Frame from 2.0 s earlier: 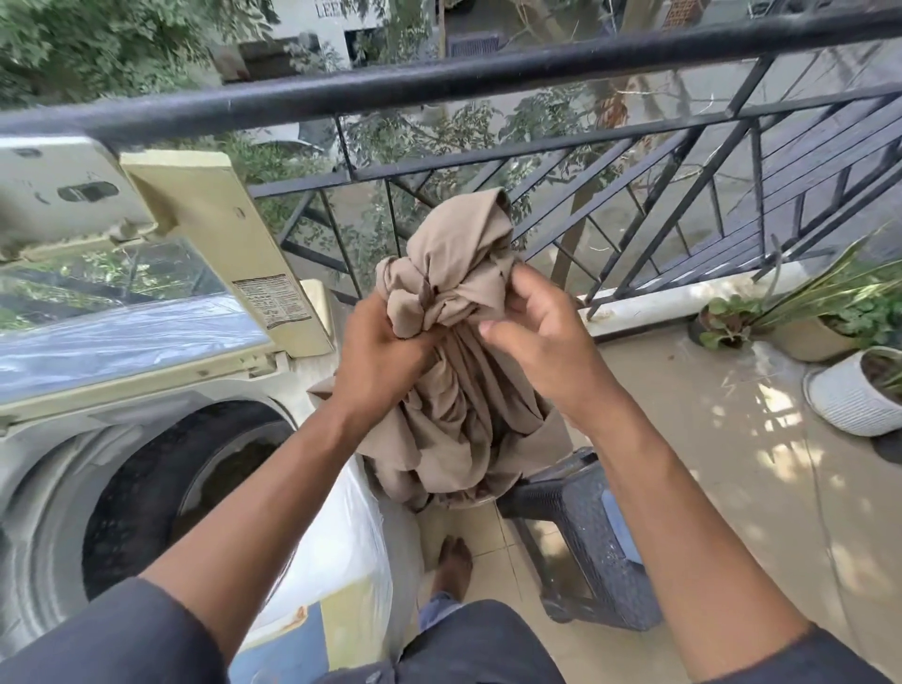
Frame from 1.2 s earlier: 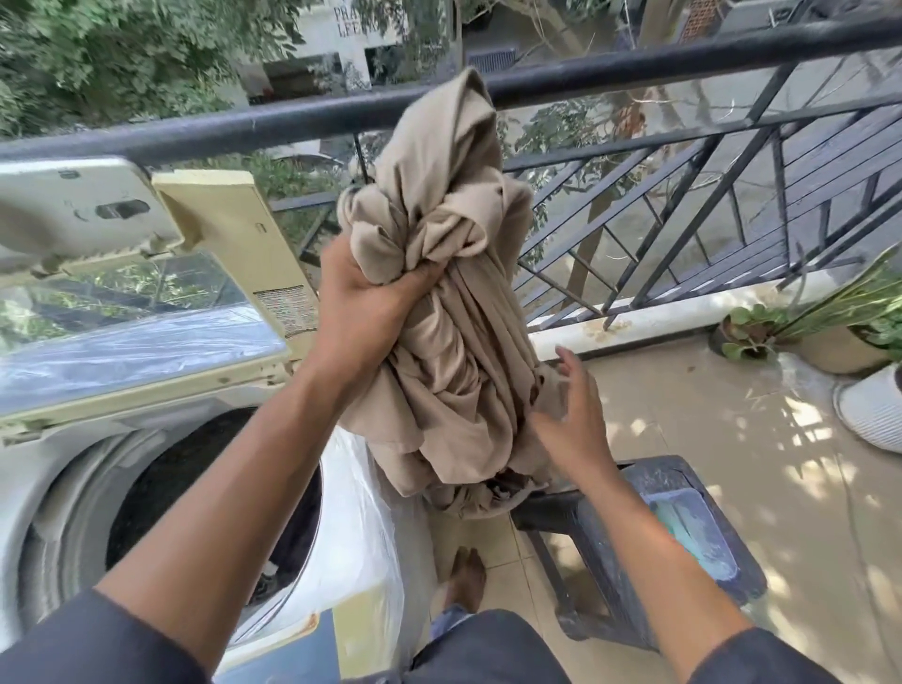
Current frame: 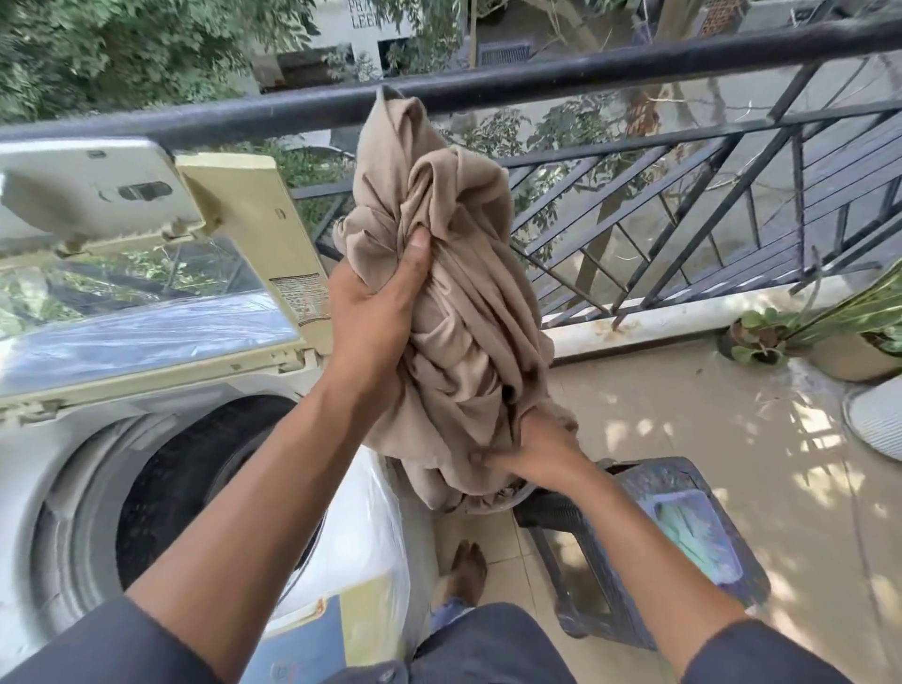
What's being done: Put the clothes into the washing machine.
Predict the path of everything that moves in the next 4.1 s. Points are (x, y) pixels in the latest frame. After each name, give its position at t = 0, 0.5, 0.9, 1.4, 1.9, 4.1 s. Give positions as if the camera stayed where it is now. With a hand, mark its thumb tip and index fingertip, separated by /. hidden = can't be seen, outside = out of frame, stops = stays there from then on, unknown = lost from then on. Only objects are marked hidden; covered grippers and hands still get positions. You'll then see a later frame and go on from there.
beige sheet: (451, 310) (473, 344) (466, 356) (454, 333) (449, 344) (465, 338)
left hand: (421, 240)/(426, 224) (434, 305)/(402, 276) (487, 352)/(448, 272) (446, 322)/(415, 275) (430, 335)/(403, 272) (442, 300)/(405, 249)
right hand: (475, 454)/(490, 421) (566, 352)/(551, 337) (474, 338)/(468, 322) (534, 435)/(538, 408) (548, 383)/(538, 385) (541, 400)/(554, 381)

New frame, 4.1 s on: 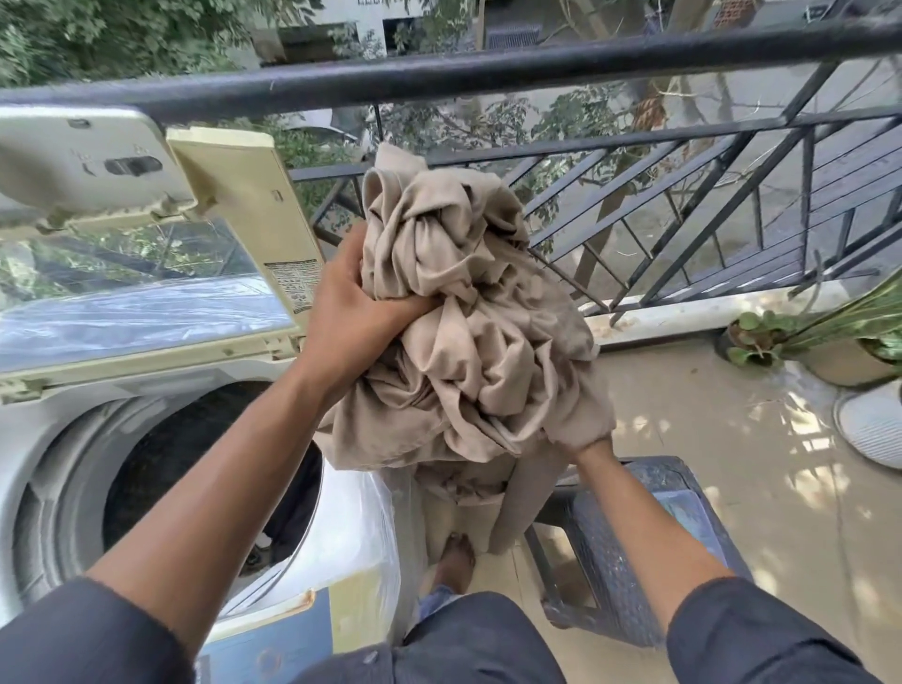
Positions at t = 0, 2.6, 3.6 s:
beige sheet: (465, 331) (478, 362) (467, 337)
left hand: (444, 293)/(408, 238) (441, 322)/(383, 261) (481, 381)/(392, 269)
right hand: (538, 396)/(552, 377) (572, 389)/(567, 392) (422, 380)/(435, 358)

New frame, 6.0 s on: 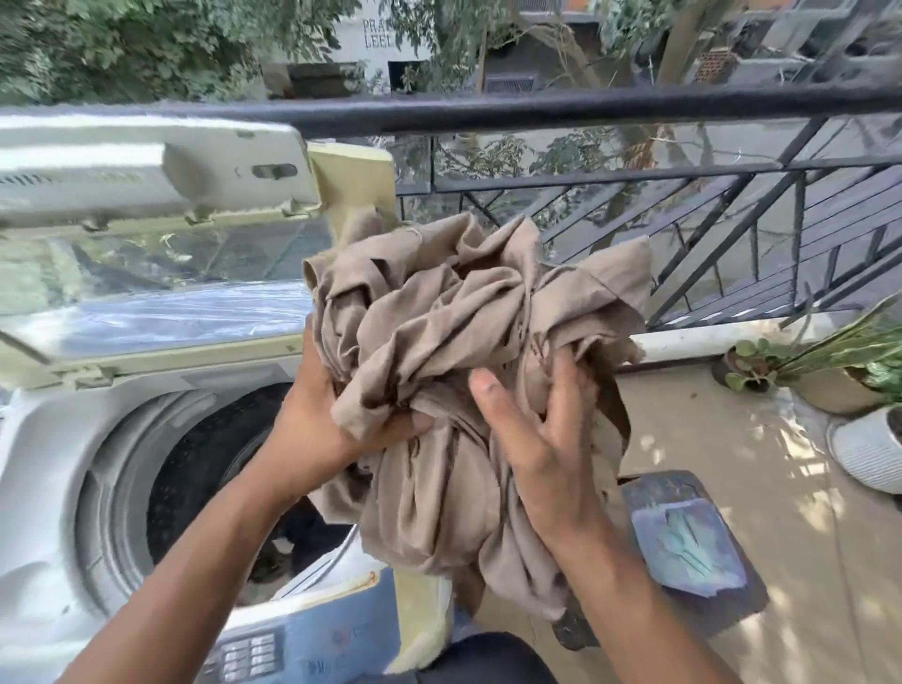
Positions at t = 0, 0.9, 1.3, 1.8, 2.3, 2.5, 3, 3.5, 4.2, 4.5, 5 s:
beige sheet: (465, 388) (198, 426) (282, 496) (267, 500) (285, 497) stops
purple, cream and orange patterned sheet: hidden hidden hidden hidden (486, 426) (486, 426) (486, 426) (494, 412) (487, 415) (508, 384) (536, 374)
left hand: (440, 423)/(364, 308) (84, 505)/outside (209, 528)/(200, 461) (208, 531)/(220, 502) (253, 487)/(269, 463) (312, 457)/(328, 439) (484, 403)/(495, 395) (497, 425)/(492, 426) (483, 442)/(477, 446) (510, 416)/(505, 391) (497, 386)/(500, 388)
right hand: (474, 374)/(520, 319) (124, 489)/(199, 395) (265, 503)/(275, 495) (249, 498)/(265, 497) (295, 467)/(287, 458) (370, 444)/(359, 435) (515, 427)/(508, 420) (517, 417)/(510, 414) (501, 423)/(501, 428) (513, 409)/(516, 416) (582, 314)/(565, 304)

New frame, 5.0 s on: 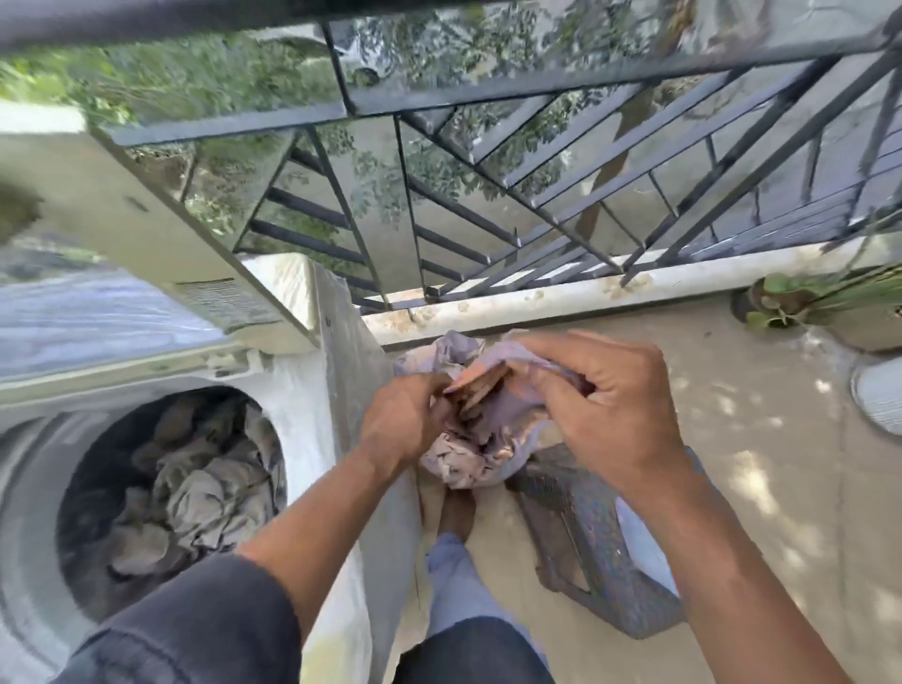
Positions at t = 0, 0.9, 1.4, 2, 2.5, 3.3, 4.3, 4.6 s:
purple, cream and orange patterned sheet: (482, 402) (483, 435) (467, 537) (406, 516) (460, 446) (437, 459) (416, 429) (429, 447)
left hand: (443, 397)/(450, 395) (354, 433)/(331, 392) (234, 425)/(272, 410) (254, 496)/(255, 653) (343, 522)/(333, 393) (428, 384)/(427, 372) (380, 403)/(350, 360) (403, 422)/(371, 375)
right hand: (527, 356)/(504, 335) (788, 400)/(740, 404) outside (446, 481)/(451, 452) (581, 402)/(583, 416) (447, 458)/(395, 415) (604, 384)/(569, 369) (576, 399)/(535, 395)

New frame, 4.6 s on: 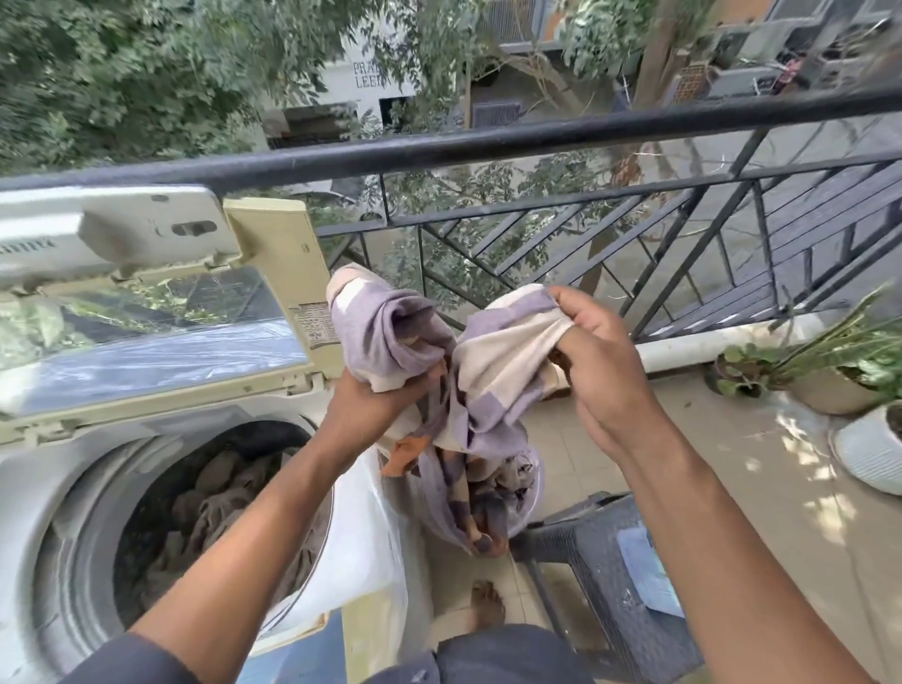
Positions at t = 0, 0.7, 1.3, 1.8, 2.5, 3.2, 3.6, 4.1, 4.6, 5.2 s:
purple, cream and orange patterned sheet: (458, 381) (440, 360) (418, 344) (449, 363) (439, 360) (429, 363) (435, 363) (425, 364) (415, 319) (422, 341)
left hand: (440, 373)/(419, 349) (438, 355)/(421, 321) (401, 317)/(369, 286) (443, 368)/(415, 339) (434, 360)/(412, 319) (415, 342)/(381, 305) (420, 348)/(383, 320) (436, 367)/(416, 349) (398, 305)/(384, 271) (395, 346)/(370, 314)
right hand: (541, 334)/(516, 320) (482, 453)/(493, 401) (531, 420)/(531, 422) (493, 299)/(478, 297) (511, 358)/(488, 328) (544, 375)/(519, 373) (525, 327)/(497, 289) (459, 378)/(406, 332) (479, 517)/(489, 450) (528, 387)/(509, 371)

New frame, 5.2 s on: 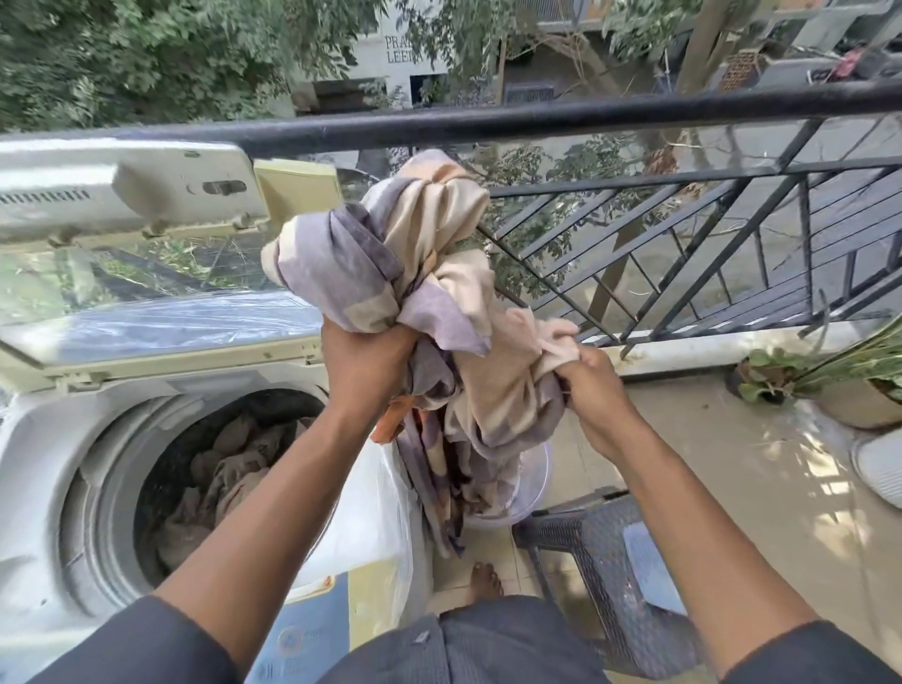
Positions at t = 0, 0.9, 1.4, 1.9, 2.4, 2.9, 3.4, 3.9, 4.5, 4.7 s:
purple, cream and orange patterned sheet: (444, 317) (457, 324) (450, 290) (433, 290) (478, 354) (486, 374) (493, 368) (483, 292) (485, 327) (481, 328)
left hand: (417, 319)/(393, 286) (483, 360)/(462, 327) (428, 285)/(385, 245) (384, 273)/(351, 243) (391, 362)/(397, 334) (449, 391)/(451, 358) (485, 353)/(468, 304) (403, 284)/(395, 248) (434, 323)/(422, 290) (425, 314)/(405, 285)
right hand: (548, 371)/(530, 354) (466, 325)/(432, 312) (499, 424)/(537, 362) (535, 409)/(524, 408) (591, 321)/(576, 320) (499, 286)/(469, 276) (528, 297)/(509, 269) (504, 453)/(516, 428) (590, 298)/(551, 289) (606, 279)/(575, 283)

